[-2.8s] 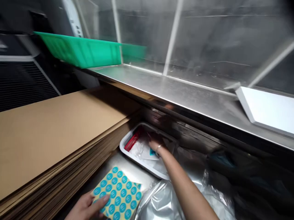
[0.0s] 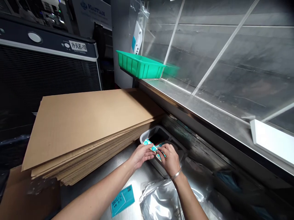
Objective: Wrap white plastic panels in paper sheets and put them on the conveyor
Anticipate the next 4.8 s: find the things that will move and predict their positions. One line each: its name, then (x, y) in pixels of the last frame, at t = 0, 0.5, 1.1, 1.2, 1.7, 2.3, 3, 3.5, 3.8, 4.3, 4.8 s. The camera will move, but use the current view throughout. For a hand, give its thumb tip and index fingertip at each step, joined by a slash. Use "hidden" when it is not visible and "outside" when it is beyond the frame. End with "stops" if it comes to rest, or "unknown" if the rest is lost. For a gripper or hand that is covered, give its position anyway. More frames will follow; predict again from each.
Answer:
sheet of round teal stickers: (153, 148) (155, 146) (156, 146) (156, 147) (163, 133) (161, 151) stops
teal rectangular label: (118, 204) (118, 204) (118, 204) (118, 204) (118, 204) (116, 210) (113, 193) (113, 193) (114, 210) (106, 191) outside
teal rectangular label: (127, 197) (127, 197) (127, 197) (127, 197) (127, 197) (127, 197) (125, 207) (126, 207) (128, 203) (124, 205) (114, 202)
round teal sticker: hidden hidden hidden hidden (182, 138) (130, 185) hidden hidden hidden hidden (115, 187)
left hand: (154, 144)/(155, 147) (157, 144)/(156, 146) (161, 144)/(160, 147) (161, 144)/(160, 147) (164, 134)/(164, 139) outside/(120, 210) (114, 215)/(116, 194) (114, 215)/(116, 193) (113, 215)/(120, 202) (109, 195)/(107, 189) (107, 219)/(107, 209)
right hand: (159, 151)/(156, 150) (161, 152)/(158, 151) (162, 148)/(162, 138) (162, 149)/(162, 139) (175, 151)/(183, 143) (128, 196)/(133, 186) (118, 219)/(122, 208) (127, 208)/(139, 192) (124, 209)/(138, 189) (128, 205)/(140, 183) (107, 213)/(118, 184)

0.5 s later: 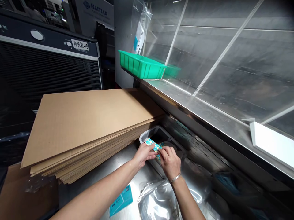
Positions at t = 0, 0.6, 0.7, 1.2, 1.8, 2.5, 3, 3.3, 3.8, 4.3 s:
sheet of round teal stickers: (154, 147) (155, 147) (155, 147) (163, 133) (160, 152) stops
teal rectangular label: (116, 204) (116, 204) (116, 204) (116, 204) (114, 210) (111, 192) (111, 192) (112, 210) (104, 191) outside
teal rectangular label: (126, 197) (126, 197) (126, 197) (126, 197) (126, 197) (123, 207) (123, 207) (126, 203) (122, 205) (112, 202)
round teal sticker: hidden hidden hidden (181, 139) (128, 185) hidden hidden hidden hidden (114, 186)
left hand: (156, 144)/(156, 146) (161, 144)/(160, 147) (161, 144)/(160, 148) (164, 135)/(164, 140) outside/(118, 210) (112, 215)/(114, 193) (112, 215)/(114, 193) (111, 215)/(118, 202) (107, 194)/(105, 188) (104, 219)/(104, 208)
right hand: (160, 152)/(158, 151) (161, 149)/(162, 139) (161, 149)/(161, 140) (174, 152)/(182, 144) (126, 196)/(132, 186) (116, 219)/(120, 208) (125, 208)/(138, 192) (122, 209)/(136, 189) (125, 205)/(139, 183) (105, 213)/(116, 184)

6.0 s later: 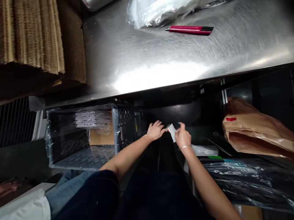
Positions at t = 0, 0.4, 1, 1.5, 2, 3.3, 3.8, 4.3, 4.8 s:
teal rectangular label: (172, 131) (169, 134) (77, 181) (21, 183) (29, 155) (33, 140) (21, 136) (35, 131) (54, 141)
round teal sticker: hidden (175, 125) (68, 158) (6, 172) (20, 149) (19, 135) (5, 135) (21, 129) hidden
clear plastic crate liner: (85, 137) (85, 137) (85, 137) (85, 137) (85, 137) (63, 151) (59, 153) (55, 154) (52, 155)
right hand: (176, 132)/(178, 124) (174, 132)/(176, 124) (70, 180)/(80, 151) (1, 191)/(15, 162) (20, 158)/(22, 144) (27, 141)/(23, 131) (22, 139)/(6, 135) (32, 134)/(20, 127) (51, 139)/(47, 137)

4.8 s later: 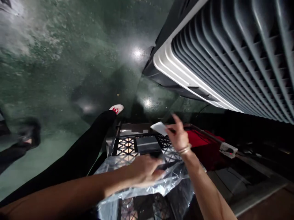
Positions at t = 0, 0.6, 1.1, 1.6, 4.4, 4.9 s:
teal rectangular label: (160, 128) (147, 153) (147, 146) (145, 142) (148, 141) hidden
round teal sticker: hidden hidden hidden hidden (185, 124) outside
white backing paper strip: hidden hidden hidden hidden (171, 136) outside
left hand: (169, 179)/(168, 165) (143, 151)/(143, 150) (143, 145)/(143, 147) (141, 139)/(139, 135) (150, 146)/(147, 148) unknown
right hand: (168, 132)/(174, 119) (156, 156)/(150, 142) (154, 150)/(148, 137) (153, 149)/(149, 133) (180, 130)/(185, 125) outside

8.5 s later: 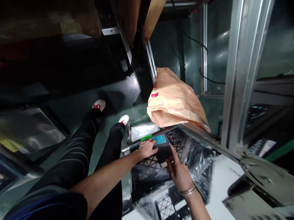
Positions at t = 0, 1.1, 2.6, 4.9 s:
left hand: (158, 148)/(157, 142) (157, 139)/(156, 136) (157, 147)/(159, 145) unknown
right hand: (170, 161)/(173, 146) (168, 148)/(162, 141) (162, 144)/(161, 144) unknown

